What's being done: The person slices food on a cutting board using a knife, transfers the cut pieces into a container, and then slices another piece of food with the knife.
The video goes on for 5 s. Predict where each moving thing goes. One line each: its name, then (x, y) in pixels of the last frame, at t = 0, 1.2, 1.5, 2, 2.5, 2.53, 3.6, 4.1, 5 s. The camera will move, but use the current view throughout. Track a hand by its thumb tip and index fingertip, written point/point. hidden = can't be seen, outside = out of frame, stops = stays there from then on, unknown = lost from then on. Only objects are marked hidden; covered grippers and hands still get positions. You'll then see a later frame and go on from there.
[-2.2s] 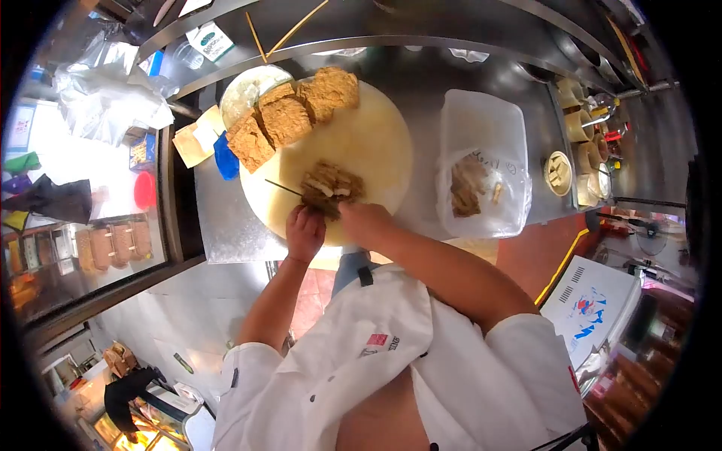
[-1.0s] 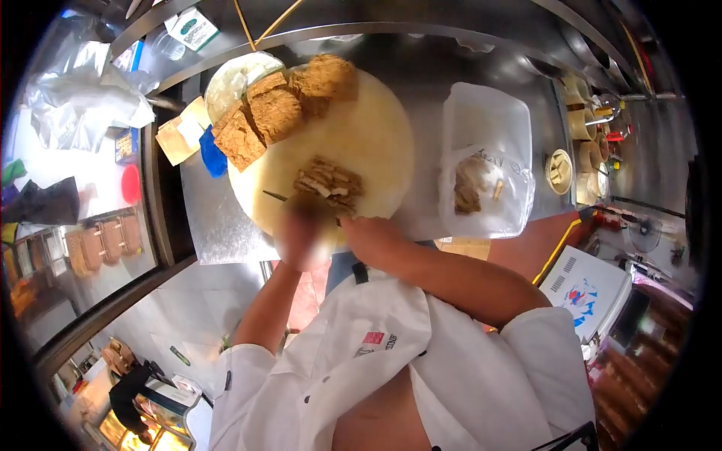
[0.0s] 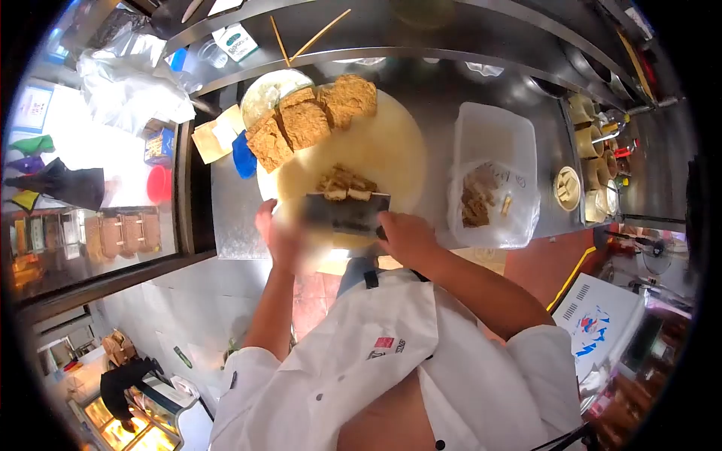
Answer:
steel cleaver: (347, 214) (415, 193) (386, 187) (343, 186) (470, 201) (481, 203) (528, 190) (504, 213) (410, 201)
sliced fried tofu pieces: (345, 186) (357, 195) (354, 195) (336, 193) (476, 207) (484, 208) (500, 200) hidden hidden
fried tofu slab: (269, 143) (269, 143) (269, 143) (269, 143) (269, 143) (269, 143) (269, 143) (269, 143) (286, 172)
left hand: (301, 213)/(279, 200) (372, 222)/(347, 179) (377, 213)/(351, 175) (357, 205)/(342, 186) (478, 229)/(472, 206) (487, 230)/(482, 207) (490, 241)/(512, 221) (340, 215)/(334, 199) (300, 198)/(283, 153)
right hand: (380, 240)/(387, 223) (423, 225)/(425, 234) (388, 221)/(391, 228) (361, 231)/(356, 235) (469, 258)/(462, 259) (478, 260)/(471, 261) (526, 235)/(523, 234) (507, 256)/(506, 258) (423, 237)/(430, 239)

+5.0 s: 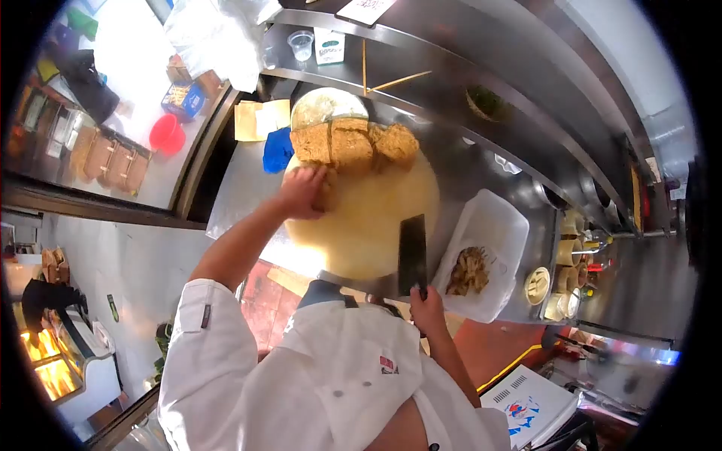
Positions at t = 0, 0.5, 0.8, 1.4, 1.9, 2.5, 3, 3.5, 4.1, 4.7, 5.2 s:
steel cleaver: (412, 254) (415, 245) (414, 246) (414, 245) (414, 234) (414, 242) (410, 229) (353, 227) (355, 221) (404, 253) (399, 238)
fried tofu slab: (317, 186) (348, 229) (348, 228) (346, 221) (399, 227) (337, 216) (357, 228) (357, 226) (359, 225) (358, 229) (358, 231)
left hand: (319, 214)/(322, 168) (348, 235)/(356, 220) (349, 231)/(354, 222) (343, 222)/(341, 218) (456, 247)/(466, 241) (346, 233)/(329, 200) (345, 244)/(342, 224) (346, 244)/(348, 233) (344, 245)/(347, 232) (338, 242)/(372, 214) (356, 258)/(344, 219)
right hand: (413, 288)/(416, 291) (415, 278)/(420, 279) (412, 280)/(418, 284) (412, 280)/(418, 282) (407, 276)/(415, 274) (411, 276)/(417, 278) (416, 267)/(421, 267) (387, 263)/(391, 263) (387, 253)/(390, 252) (410, 288)/(415, 290) (408, 275)/(412, 278)

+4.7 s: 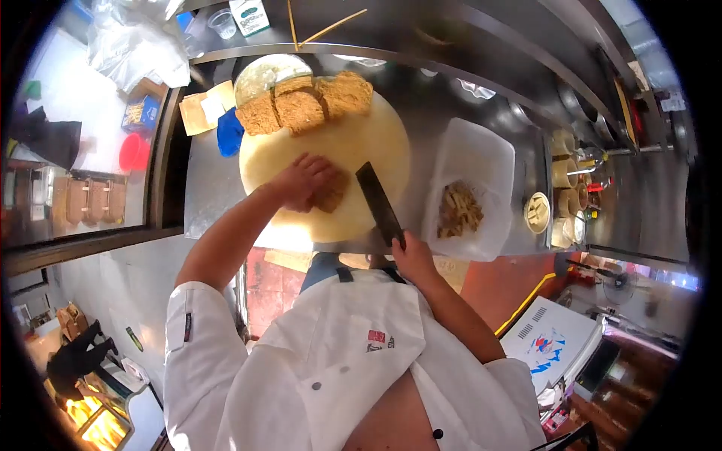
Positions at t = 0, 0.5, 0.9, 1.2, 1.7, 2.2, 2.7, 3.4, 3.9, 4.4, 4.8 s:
steel cleaver: (379, 203) (369, 189) (343, 182) (345, 180) (334, 181) (323, 169) (322, 172) (323, 178) stops
left hand: (307, 208)/(335, 169) (330, 220)/(307, 181) (323, 224)/(304, 189) (325, 222)/(308, 189) (333, 208)/(331, 189) (331, 207)/(330, 187) (326, 209)/(325, 192) (320, 207)/(320, 193) stops
right hand: (394, 240)/(401, 241) (388, 226)/(394, 228) (373, 215)/(378, 216) (374, 213)/(380, 216) (373, 217)/(376, 216) (357, 205)/(358, 200) (357, 207)/(360, 206) (365, 220)/(364, 210) (364, 228)/(363, 218) (363, 230)/(364, 221) (358, 220)/(359, 211)

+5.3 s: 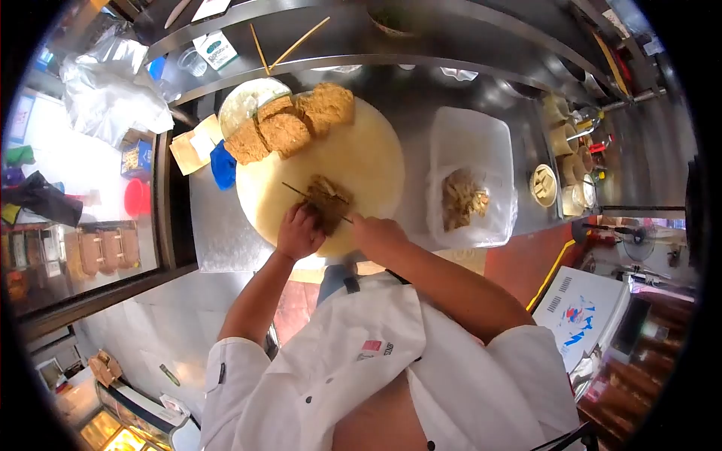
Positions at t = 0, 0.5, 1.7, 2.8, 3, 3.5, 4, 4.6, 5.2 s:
steel cleaver: (316, 203) (312, 209) (312, 217) (310, 220) (303, 213) (308, 218) (310, 209) (376, 190) (340, 187)
left hand: (320, 231)/(315, 216) (319, 233)/(315, 218) (313, 231)/(313, 224) (311, 231)/(312, 226) (312, 233)/(312, 229) (310, 231)/(311, 226) (308, 232)/(310, 225) (330, 229)/(293, 201) (350, 208)/(333, 182)
right hand: (362, 236)/(361, 225) (359, 239)/(359, 230) (357, 254)/(357, 243) (357, 252)/(358, 244) (346, 244)/(345, 236) (356, 249)/(354, 242) (348, 235)/(352, 230) (394, 224)/(397, 231) (354, 219)/(352, 231)

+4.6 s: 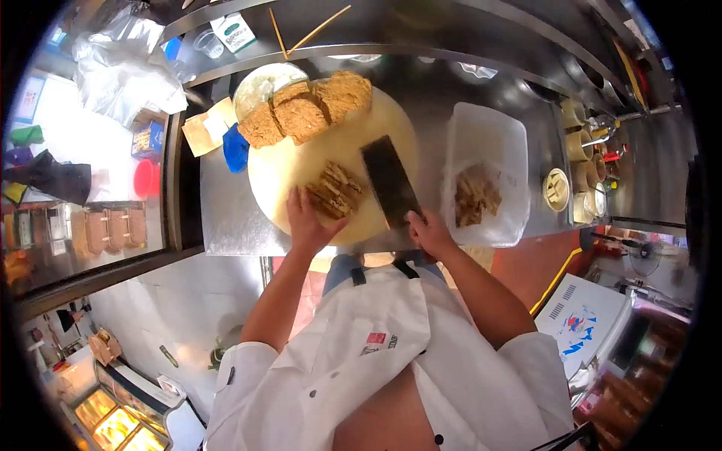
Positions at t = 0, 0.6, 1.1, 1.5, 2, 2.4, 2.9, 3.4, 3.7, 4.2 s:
steel cleaver: (389, 182) (353, 176) (363, 180) (498, 207) (517, 218) (430, 209) (407, 203) (413, 191) (399, 186) (314, 202)
fried tofu slab: (335, 191) (342, 182) (362, 186) (493, 199) hidden hidden hidden hidden hidden hidden
fried tofu slab: (301, 117) (301, 117) (301, 117) (301, 117) (301, 117) (301, 117) (300, 117) (324, 195) (325, 204) (328, 201)
left hand: (341, 217)/(305, 187) (362, 197)/(347, 171) (383, 201)/(374, 183) (503, 220)/(498, 200) (413, 186)/(411, 179) (296, 185)/(281, 173) (309, 132)/(294, 99) (318, 205)/(319, 206) (308, 220)/(299, 211) (322, 223)/(323, 211)
right hand: (406, 216)/(408, 224) (366, 209)/(363, 222) (388, 227)/(380, 240) (490, 254)/(483, 257) (516, 258)/(511, 261) (444, 248)/(449, 246) (413, 239)/(418, 239) (426, 224)/(433, 229) (418, 220)/(426, 221) (354, 232)/(362, 229)

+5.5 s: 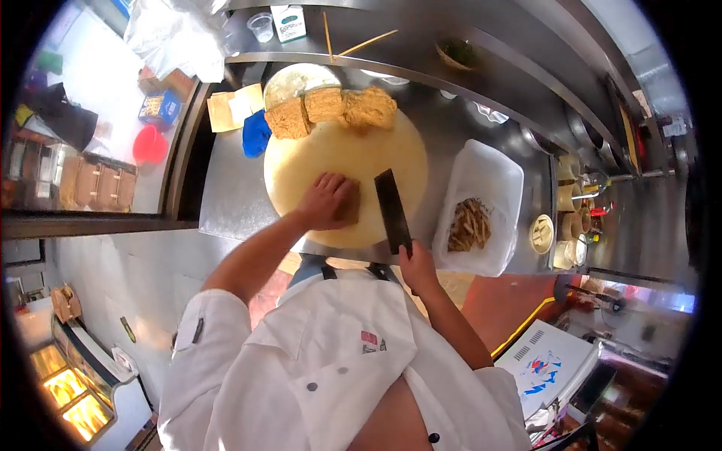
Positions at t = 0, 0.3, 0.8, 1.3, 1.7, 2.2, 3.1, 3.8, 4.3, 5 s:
steel cleaver: (393, 211) (379, 197) (355, 194) (348, 185) (355, 179) (347, 188) (347, 180) (346, 189) stops
fried tofu slab: (342, 201) (345, 197) (348, 198) (347, 201) (349, 198) (351, 198) (354, 190) stops
left hand: (345, 227)/(352, 183) (354, 215)/(337, 179) (346, 214)/(344, 199) (342, 215)/(343, 198) (338, 213)/(342, 197) (341, 214)/(345, 195) (339, 212)/(344, 194) (337, 212)/(342, 197) (330, 213)/(335, 201) (339, 211)/(339, 204)
right hand: (401, 246)/(405, 248) (393, 233)/(399, 238) (383, 234)/(388, 237) (377, 228)/(378, 225) (381, 219)/(384, 220) (376, 234)/(378, 226) (374, 221)/(377, 216) (379, 241)/(379, 232) (374, 238)/(375, 234) (363, 232)/(363, 226)

